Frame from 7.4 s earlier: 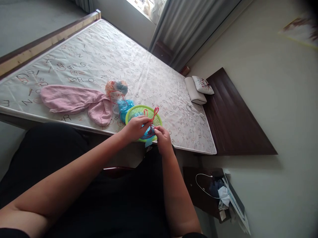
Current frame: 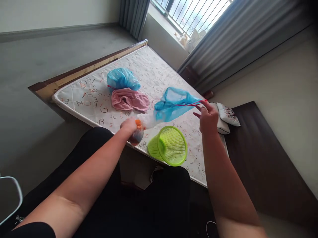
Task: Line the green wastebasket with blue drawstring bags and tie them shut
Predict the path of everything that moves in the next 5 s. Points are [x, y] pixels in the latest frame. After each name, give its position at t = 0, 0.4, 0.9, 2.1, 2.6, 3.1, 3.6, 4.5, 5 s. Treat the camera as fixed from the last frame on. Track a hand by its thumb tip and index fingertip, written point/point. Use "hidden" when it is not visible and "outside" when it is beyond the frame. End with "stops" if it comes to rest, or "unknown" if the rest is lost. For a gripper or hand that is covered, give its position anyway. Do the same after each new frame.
blue drawstring bag: [174, 105] [231, 119] [177, 152] [173, 143] [181, 154] [177, 146] [170, 145] [172, 146] [165, 150]
clear bag with orange and gray contents: [139, 129] [134, 110] [142, 110] stops
left hand: [139, 121]/[136, 120] [154, 119]/[153, 114] [171, 151]/[165, 148] [152, 127]/[149, 120] [174, 138]/[182, 132] [162, 132]/[164, 127] unknown
right hand: [200, 108]/[198, 101] [241, 166]/[236, 162] [167, 193]/[159, 192] [199, 152]/[201, 153] [197, 158]/[197, 154] [197, 156]/[198, 155] [192, 154]/[192, 155] [196, 155]/[194, 160] [184, 156]/[183, 156]

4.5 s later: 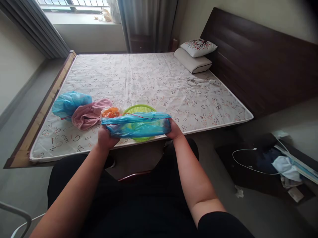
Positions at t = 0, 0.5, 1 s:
blue drawstring bag: [137, 126] [139, 132] [138, 129]
right hand: [164, 116]/[165, 120] [160, 124]/[161, 124] [157, 111]/[156, 109]

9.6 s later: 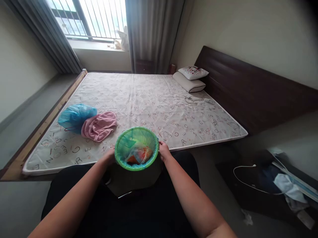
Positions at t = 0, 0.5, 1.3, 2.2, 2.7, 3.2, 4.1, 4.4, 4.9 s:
green plastic wastebasket: [137, 148] [136, 149] [138, 157] [139, 150] [140, 144] [149, 140] [160, 137] stops
blue drawstring bag: [137, 148] [134, 147] [133, 155] [134, 151] [135, 145] [144, 143] [151, 144] [152, 143] [144, 152]
left hand: [125, 148]/[125, 146] [113, 146]/[112, 146] [127, 138]/[129, 131] [116, 150]/[93, 131] [126, 149]/[113, 142] [121, 143]/[126, 141] [119, 133]/[118, 124] [113, 131]/[113, 125] [126, 122]/[134, 143]
right hand: [154, 142]/[156, 142] [152, 146]/[153, 143] [152, 149]/[149, 142] [154, 139]/[155, 136] [155, 139]/[155, 137] [166, 137]/[163, 135] unknown

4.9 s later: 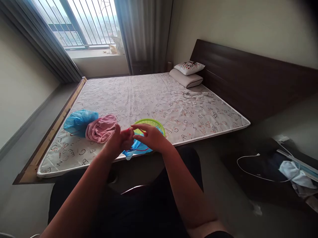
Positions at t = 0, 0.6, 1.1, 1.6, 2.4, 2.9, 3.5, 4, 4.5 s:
blue drawstring bag: [138, 147] [141, 150] [141, 150] [143, 145] [148, 146] [147, 148] [141, 144] [140, 146] [143, 147]
left hand: [118, 121]/[129, 139] [140, 135]/[139, 147] [134, 128]/[138, 146] [148, 145]/[147, 148] [145, 140]/[147, 144] [145, 141]/[145, 146] [136, 135]/[136, 136] [137, 134]/[137, 136] [142, 138]/[143, 142]
right hand: [133, 136]/[130, 128] [142, 143]/[140, 138] [138, 141]/[139, 140] [153, 123]/[157, 124] [150, 130]/[147, 122] [145, 132]/[145, 129] [143, 146]/[142, 146] [140, 140]/[142, 143] [140, 130]/[140, 135]

